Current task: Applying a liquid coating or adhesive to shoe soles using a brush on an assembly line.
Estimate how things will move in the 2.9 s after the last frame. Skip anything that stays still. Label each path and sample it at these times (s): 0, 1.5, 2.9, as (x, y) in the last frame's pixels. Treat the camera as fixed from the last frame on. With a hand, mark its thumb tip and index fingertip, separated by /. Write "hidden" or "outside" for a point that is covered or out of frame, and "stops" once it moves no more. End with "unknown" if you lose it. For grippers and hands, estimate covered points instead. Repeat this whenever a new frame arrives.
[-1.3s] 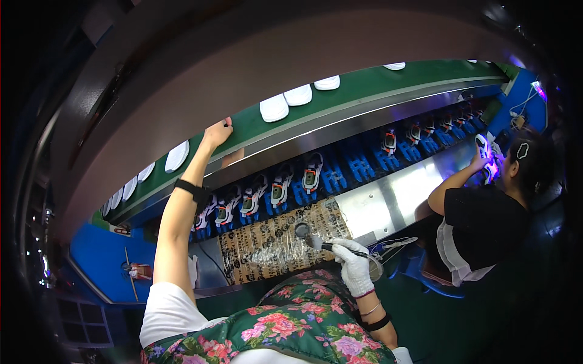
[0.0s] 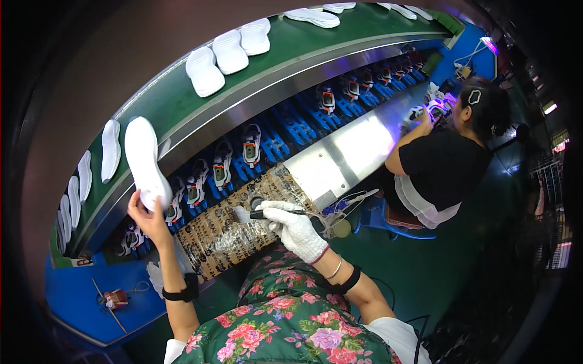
white shoe sole: (147, 164) (231, 235) (199, 221)
black-handled glue brush: (260, 215) (215, 214) (215, 263)
left hand: (155, 197)/(140, 191) (195, 229)/(237, 209) (173, 225)/(225, 226)
right hand: (269, 212)/(265, 205) (230, 233)/(217, 224) (234, 271)/(219, 267)

